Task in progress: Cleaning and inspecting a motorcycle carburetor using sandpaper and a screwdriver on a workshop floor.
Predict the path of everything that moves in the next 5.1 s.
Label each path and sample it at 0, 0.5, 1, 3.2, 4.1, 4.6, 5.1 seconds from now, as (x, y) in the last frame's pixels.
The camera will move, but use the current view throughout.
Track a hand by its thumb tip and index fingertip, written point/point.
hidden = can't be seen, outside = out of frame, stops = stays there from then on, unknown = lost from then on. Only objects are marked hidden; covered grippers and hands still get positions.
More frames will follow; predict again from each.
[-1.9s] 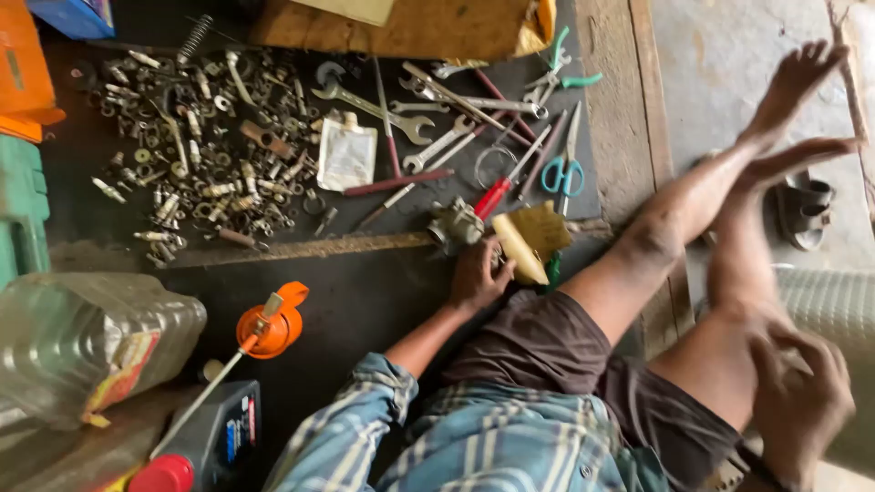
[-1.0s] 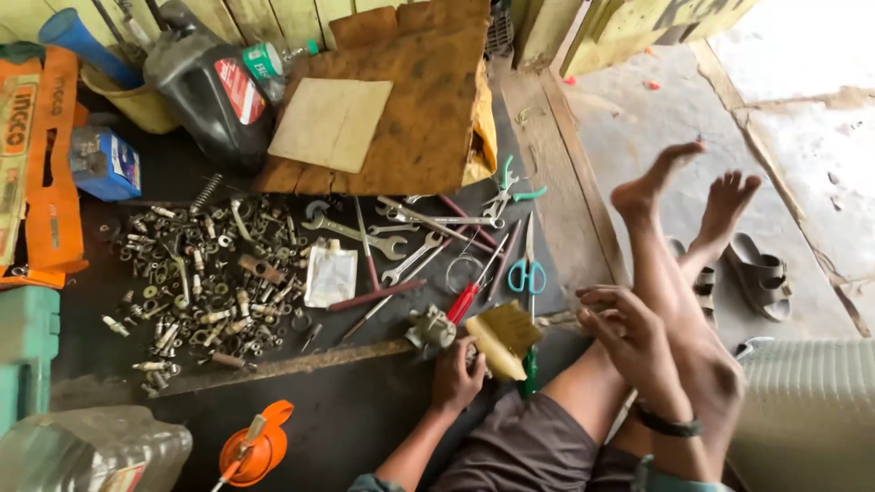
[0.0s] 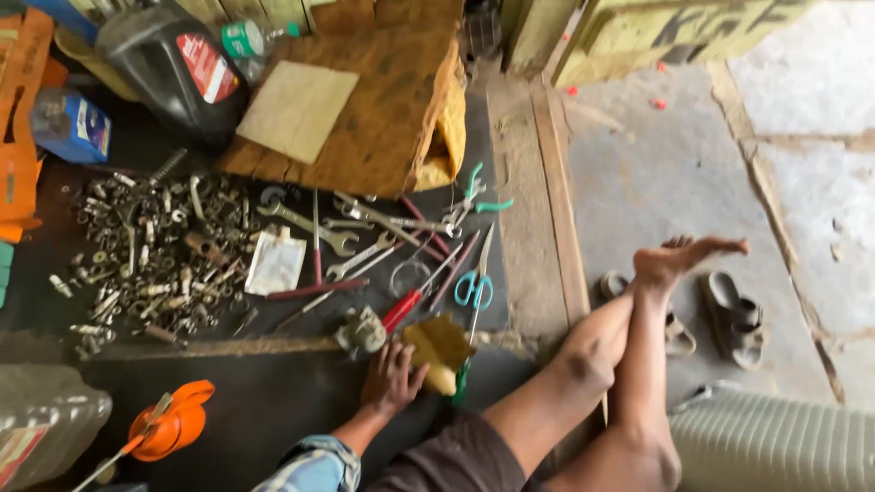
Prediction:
yellow-backed sandpaper sheet: (437, 351) (447, 343) (442, 329) (442, 329) (446, 338) (346, 399) (302, 404)
left hand: (426, 364)/(411, 344) (434, 358)/(421, 341) (430, 349)/(414, 330) (502, 305)/(504, 305) (431, 330)/(415, 307) (320, 426)/(307, 423) (475, 398)/(481, 377)
right hand: (676, 243)/(736, 240) (663, 225)/(728, 225) (681, 275)/(733, 262) unknown

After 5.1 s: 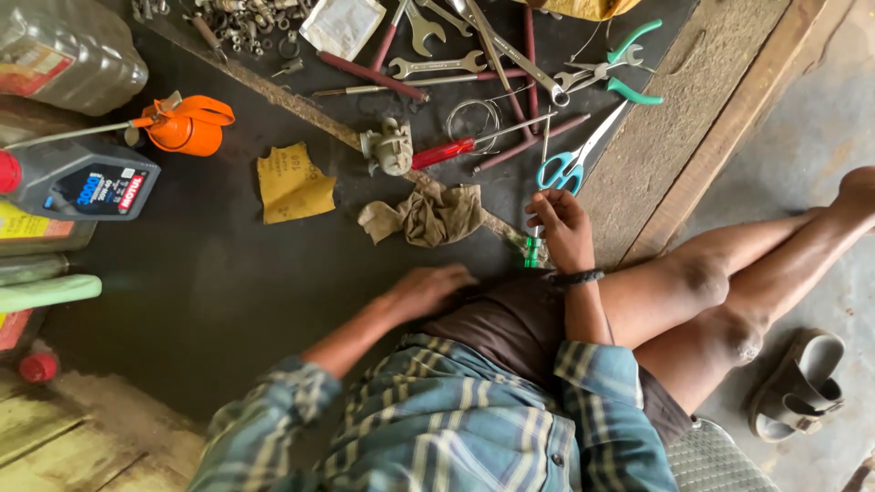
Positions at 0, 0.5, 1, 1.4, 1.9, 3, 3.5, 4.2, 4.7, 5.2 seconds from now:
crumpled beige rag: (435, 215) (435, 215) (451, 211) (379, 208) (338, 226) (370, 234) stops
metal carburetor body: (388, 146) (388, 146) (388, 146) (388, 146) (388, 146) (390, 137) (402, 177) (464, 234) (454, 249) (454, 235)
small dark throttle slide: hidden hidden hidden hidden hidden (500, 230) (503, 229) (514, 222) stops
left hand: (448, 289)/(467, 277) (466, 291)/(471, 287) (458, 206)/(451, 189) (386, 227)/(385, 217) (416, 216)/(403, 193) (373, 123)/(404, 165) (421, 199)/(417, 174) (473, 261)/(464, 220) (459, 281)/(446, 238) (464, 263)/(454, 234)
right hand: (539, 198)/(537, 199) (538, 198)/(537, 199) (536, 204)/(534, 203) (490, 253)/(492, 239) (455, 266)/(451, 253) (498, 237)/(495, 227) (493, 235)/(498, 225) (505, 230)/(506, 213) stops

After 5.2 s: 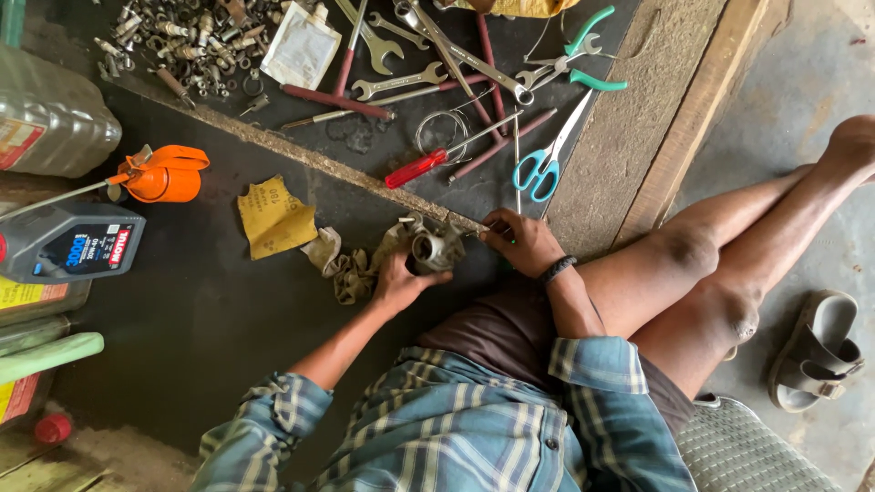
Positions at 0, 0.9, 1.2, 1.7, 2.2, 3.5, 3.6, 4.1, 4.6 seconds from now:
small dark throttle slide: (498, 231) (497, 229) (498, 230) (499, 228) (495, 227) (507, 206) (506, 204) (521, 205) (528, 204)
left hand: (450, 276)/(438, 247) (456, 254)/(432, 227) (431, 243)/(419, 234) (335, 177)/(307, 158) (266, 106)/(256, 93) (482, 179)/(485, 176) (496, 189)/(494, 185) (449, 173)/(444, 162) (312, 188)/(300, 174)
right hand: (483, 236)/(488, 221) (485, 238)/(490, 222) (486, 236)/(491, 221) (486, 236)/(491, 219) (485, 235)/(491, 219) (488, 215)/(508, 183) (488, 214)/(505, 188) (500, 205)/(514, 190) (510, 199)/(520, 189)

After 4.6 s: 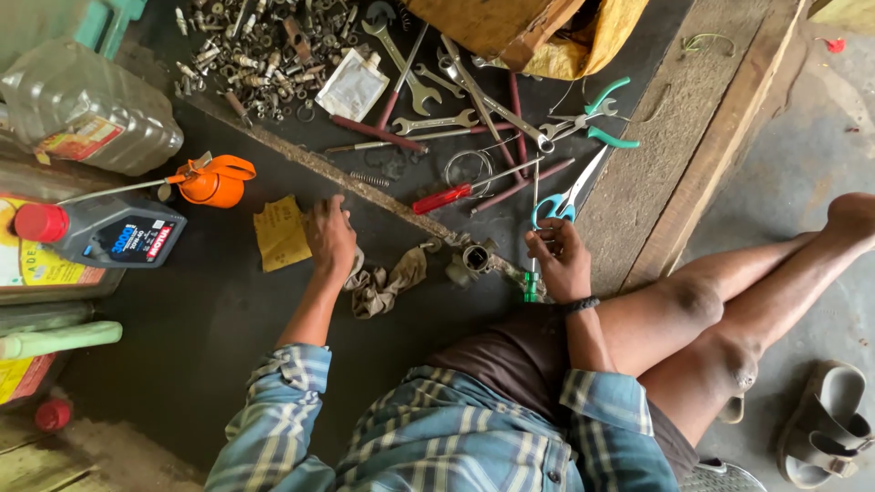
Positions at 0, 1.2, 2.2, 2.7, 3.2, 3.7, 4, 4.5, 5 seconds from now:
small dark throttle slide: (547, 241) (505, 261) (514, 259) (528, 247) (524, 239) (477, 227) (484, 238) (493, 246) (494, 247)
left hand: (347, 212)/(339, 198) (477, 219)/(464, 213) (474, 217)/(469, 206) (495, 231)/(487, 220) (492, 229)/(490, 224) (493, 232)/(490, 227) (496, 245)/(495, 236) (499, 249)/(501, 239) (498, 248)/(500, 241)
right hand: (530, 235)/(540, 226) (501, 265)/(501, 260) (498, 263)/(502, 257) (511, 244)/(512, 235) (514, 238)/(514, 229) (528, 236)/(519, 229) (521, 238)/(510, 253) (506, 246)/(503, 250) (507, 246)/(503, 259)

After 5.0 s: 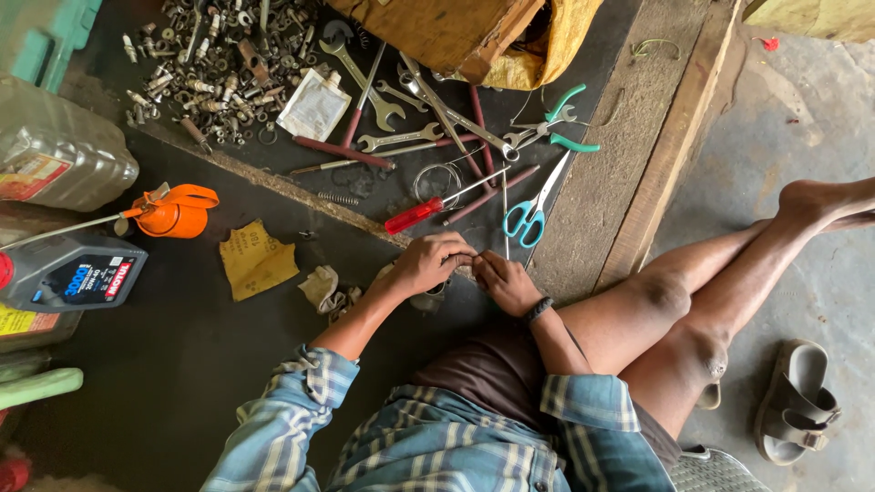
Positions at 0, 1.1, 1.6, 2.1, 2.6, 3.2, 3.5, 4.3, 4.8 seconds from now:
yellow-backed sandpaper sheet: (257, 260) (257, 260) (257, 260) (257, 260) (257, 260) (240, 250) (236, 241) (516, 233) (510, 246)
small dark throttle slide: (468, 260) (511, 253) (518, 259) (464, 295) (483, 273) (483, 273) (485, 271) hidden hidden
left hand: (472, 261)/(473, 253) (461, 244)/(460, 240) (456, 244)/(453, 238) (443, 232)/(442, 229) (311, 222)/(309, 230) (298, 256)/(294, 253) (261, 237)/(265, 234) (453, 216)/(453, 210) (494, 236)/(496, 235)
right hand: (481, 257)/(478, 271) (514, 248)/(508, 245) (499, 256)/(505, 249) (471, 307)/(460, 288) (474, 280)/(476, 265) (474, 281)/(477, 266) (476, 282)/(478, 267) (525, 241)/(515, 232) (514, 248)/(520, 226)

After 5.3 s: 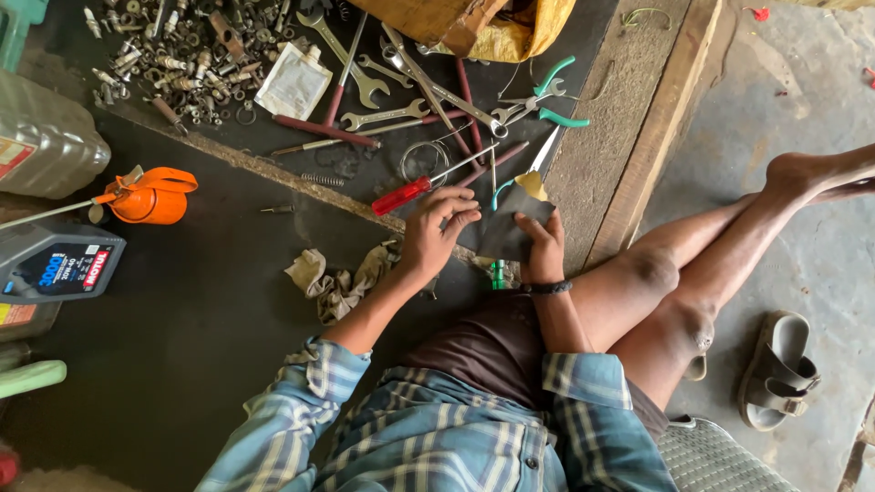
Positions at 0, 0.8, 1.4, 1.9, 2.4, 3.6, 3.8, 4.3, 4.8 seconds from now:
yellow-backed sandpaper sheet: (511, 219) (508, 229) (498, 231) (502, 229) (500, 230) (510, 201) (509, 196) (550, 197) (510, 211)
left hand: (477, 214)/(472, 206) (478, 233)/(478, 218) (475, 246)/(477, 235) (476, 233)/(477, 227) (474, 233)/(479, 222) (468, 214)/(475, 211) (468, 214)/(474, 207) (475, 225)/(477, 209) (475, 212)/(475, 204)
right hand: (520, 218)/(529, 201) (515, 226)/(522, 198) (489, 229)/(509, 202) (492, 223)/(516, 200) (491, 225)/(513, 199) (536, 234)/(527, 184) (521, 239)/(528, 184) (548, 203)/(535, 223) (498, 219)/(494, 241)

